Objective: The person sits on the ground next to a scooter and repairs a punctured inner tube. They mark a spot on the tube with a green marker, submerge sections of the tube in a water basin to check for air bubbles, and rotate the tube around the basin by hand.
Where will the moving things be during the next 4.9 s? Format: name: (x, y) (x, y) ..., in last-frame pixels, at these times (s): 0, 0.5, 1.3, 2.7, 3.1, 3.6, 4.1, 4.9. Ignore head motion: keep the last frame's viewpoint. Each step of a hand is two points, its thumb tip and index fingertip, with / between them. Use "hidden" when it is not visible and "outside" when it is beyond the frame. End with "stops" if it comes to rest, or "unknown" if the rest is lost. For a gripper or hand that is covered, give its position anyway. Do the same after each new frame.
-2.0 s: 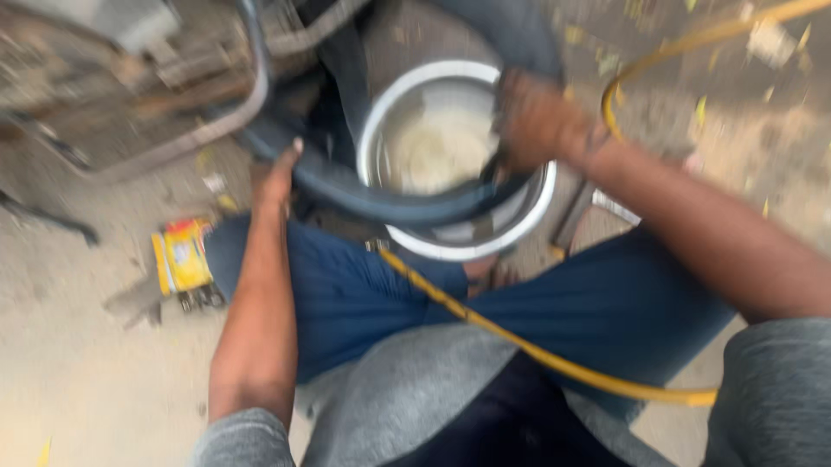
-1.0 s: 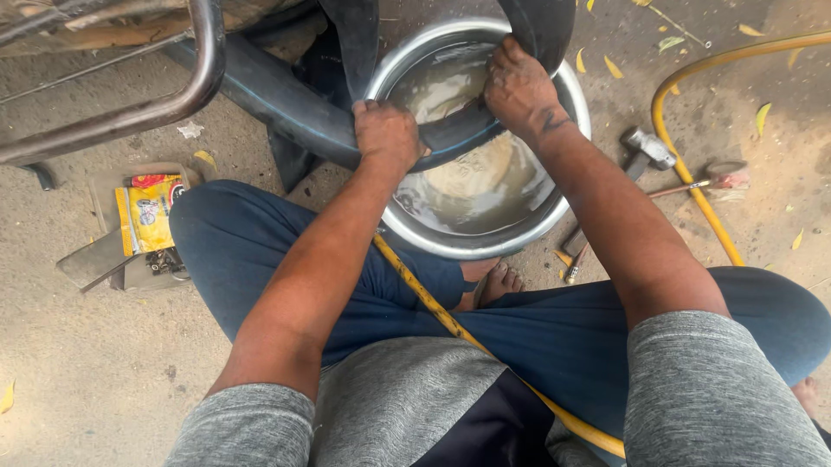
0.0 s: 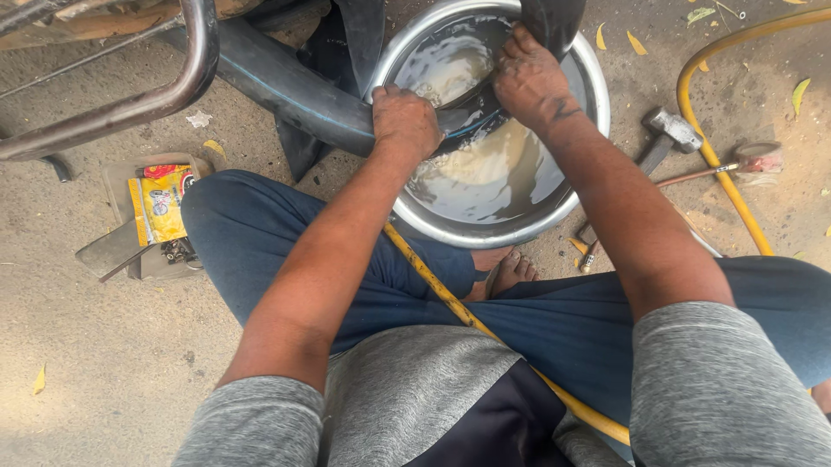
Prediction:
black rubber inner tube: (465, 117) (470, 146) (476, 151) (464, 148) (467, 115) (463, 104) (462, 112) (473, 141)
left hand: (431, 127)/(416, 115) (428, 173)/(424, 138) (433, 175)/(454, 126) (420, 188)/(433, 119) (427, 106)/(425, 97) (410, 112)/(413, 93) (401, 120)/(408, 96) (420, 154)/(430, 125)
right hand: (506, 83)/(508, 71) (523, 159)/(510, 97) (515, 161)/(524, 135) (525, 155)/(508, 122) (512, 107)/(506, 90) (496, 94)/(492, 84) (497, 101)/(492, 87) (526, 157)/(525, 129)

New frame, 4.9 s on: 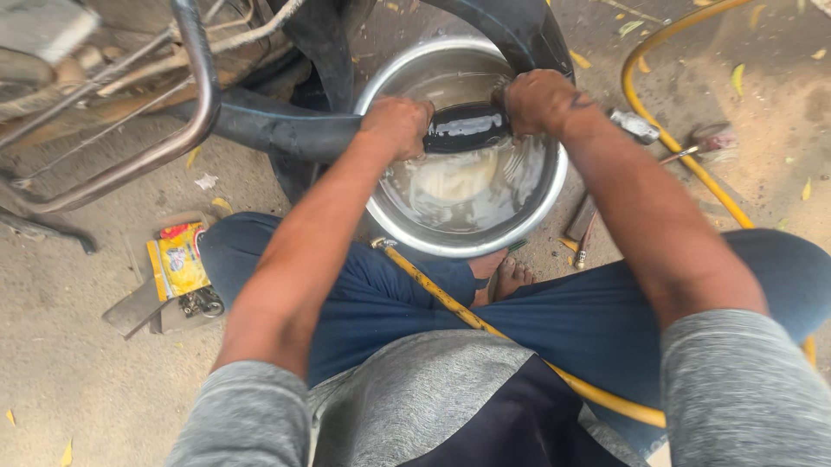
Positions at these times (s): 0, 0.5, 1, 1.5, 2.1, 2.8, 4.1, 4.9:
black rubber inner tube: (465, 128) (472, 153) (469, 148) (472, 119) (447, 84) (410, 73) (373, 71) (377, 60)
yellow patch packet: (178, 262) (178, 262) (178, 262) (178, 262) (178, 262) hidden (162, 198) (192, 190)
flat rusty metal file: (132, 309) (132, 309) (132, 309) (132, 309) hidden hidden (121, 221) (135, 169)
clear plastic box of small parts: (186, 296) (186, 296) (186, 296) (186, 296) (186, 296) (186, 296) (186, 296) (178, 232)
left hand: (419, 148)/(423, 122) (428, 211)/(416, 116) (444, 188)/(407, 115) (406, 143)/(407, 83) (413, 118)/(419, 63) (369, 142)/(331, 80) (189, 247)/(161, 227) (154, 245)/(159, 242)
right hand: (515, 135)/(510, 112) (547, 190)/(526, 132) (546, 190)/(530, 130) (527, 177)/(514, 73) (500, 115)/(451, 87) (483, 72)/(442, 58) (448, 77)/(407, 51) (454, 60)/(413, 34)

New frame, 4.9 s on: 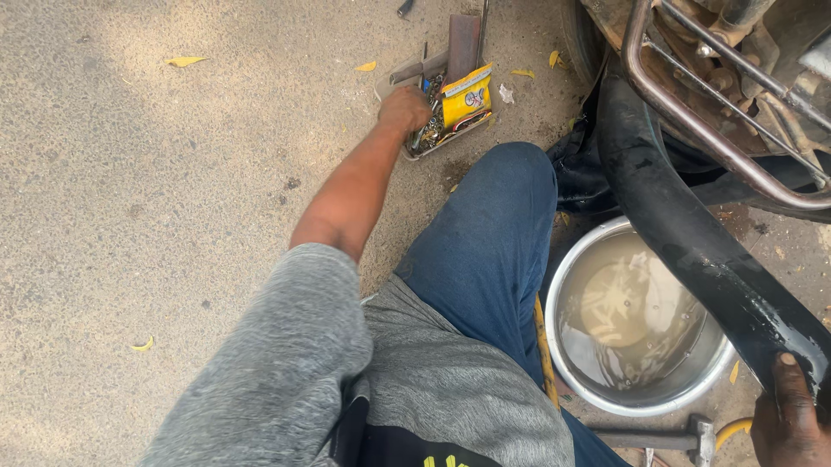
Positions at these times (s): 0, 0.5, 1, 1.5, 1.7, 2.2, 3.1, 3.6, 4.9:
black rubber inner tube: (734, 288) (727, 281) (721, 282) (724, 294) (728, 298) (726, 296) (719, 304) (729, 317) (823, 410)
clear plastic box of small parts: (439, 117) (442, 121) (442, 121) (449, 127) (452, 130) (452, 133) (462, 138) (465, 157) (465, 157)
small thin stick: hidden hidden hidden hidden hidden hidden hidden (450, 122) (776, 398)
left hand: (423, 104)/(422, 103) (393, 76)/(400, 65) (406, 132)/(423, 134) (414, 159)/(409, 146) (419, 167)/(412, 153) (417, 174)/(412, 156) (413, 174)/(427, 163) (447, 128)/(450, 123) (754, 387)/(755, 380)
right hand: (772, 364)/(799, 334) (771, 358)/(797, 327) (768, 373)/(787, 341) (767, 389)/(775, 353) (770, 397)/(773, 359) (763, 395)/(767, 365) (754, 391)/(748, 375) (758, 374)/(742, 364) (734, 430)/(759, 420)

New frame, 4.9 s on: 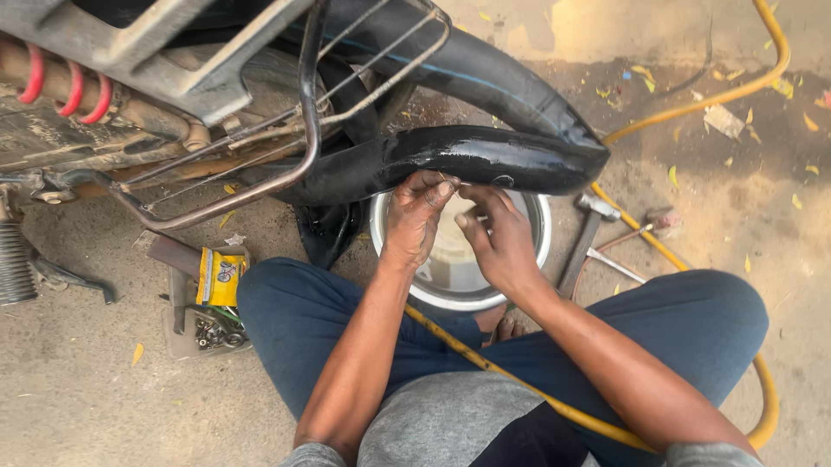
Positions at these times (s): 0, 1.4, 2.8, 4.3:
black rubber inner tube: (474, 156) (450, 43) (445, 29) (445, 23)
small thin stick: (454, 182) hidden hidden (401, 74)
left hand: (446, 190)/(445, 185) (447, 57)/outside (447, 55)/outside (446, 47)/outside
right hand: (465, 221)/(464, 201) (479, 113)/(470, 115) (446, 189)/(440, 193) (420, 84)/(416, 69)

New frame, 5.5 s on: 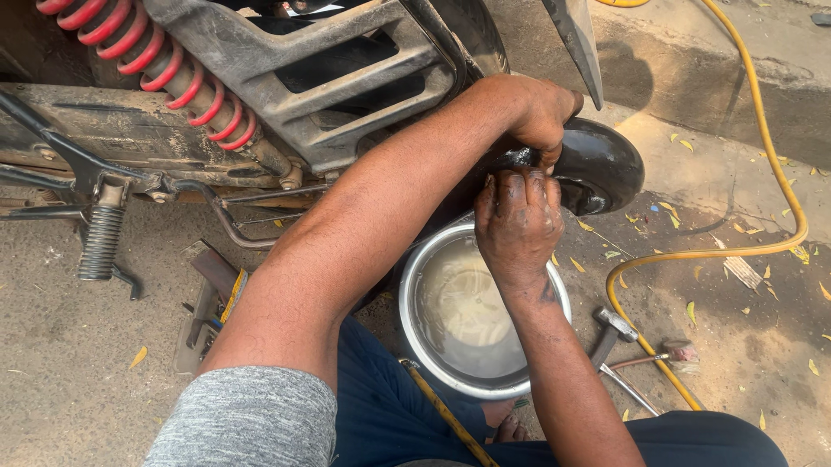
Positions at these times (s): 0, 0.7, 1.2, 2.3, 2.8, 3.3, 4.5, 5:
black rubber inner tube: (552, 153) (558, 153) (551, 154) (537, 160) (421, 290) (345, 263) (471, 315) (480, 243)
small thin stick: hidden hidden (488, 192) (486, 214) hidden hidden hidden hidden
left hand: (540, 173)/(566, 113) (534, 173)/(568, 119) (535, 177)/(561, 116) (533, 182)/(556, 128) (512, 294)/(523, 237) (411, 320)/(407, 283) (307, 165)/(289, 147) (326, 165)/(320, 170)
right hand: (492, 183)/(502, 173) (491, 183)/(496, 168) (491, 201)/(499, 190) (506, 226)/(518, 215) (520, 167)/(511, 171) unknown

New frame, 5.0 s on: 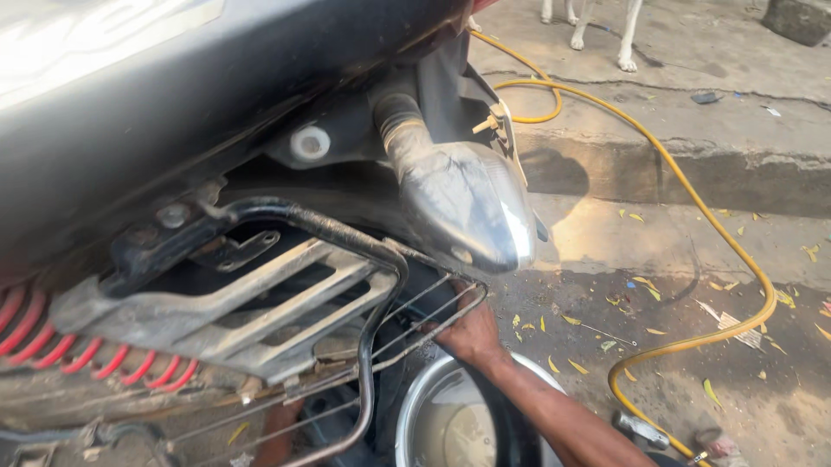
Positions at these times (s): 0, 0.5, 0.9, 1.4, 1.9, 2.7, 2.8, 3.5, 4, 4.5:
black rubber inner tube: (509, 422) outside outside outside outside (473, 455) (470, 455) (463, 443) (461, 456) (489, 461)
left hand: (318, 358)/(312, 362) (324, 417)/(278, 439) (286, 398)/(259, 387) (284, 390)/(273, 391) (301, 448)/(276, 440) outside/(423, 447) outside/(421, 444) (424, 447)/(417, 436) (433, 450)/(427, 444) outside/(432, 444)
right hand: (419, 330)/(447, 275) (464, 391)/(496, 317) (471, 417)/(497, 355) (422, 375)/(451, 324) (464, 431)/(488, 402) (507, 416)/(508, 406) (501, 415)/(500, 402) (491, 415)/(484, 394) (487, 431)/(487, 416) outside

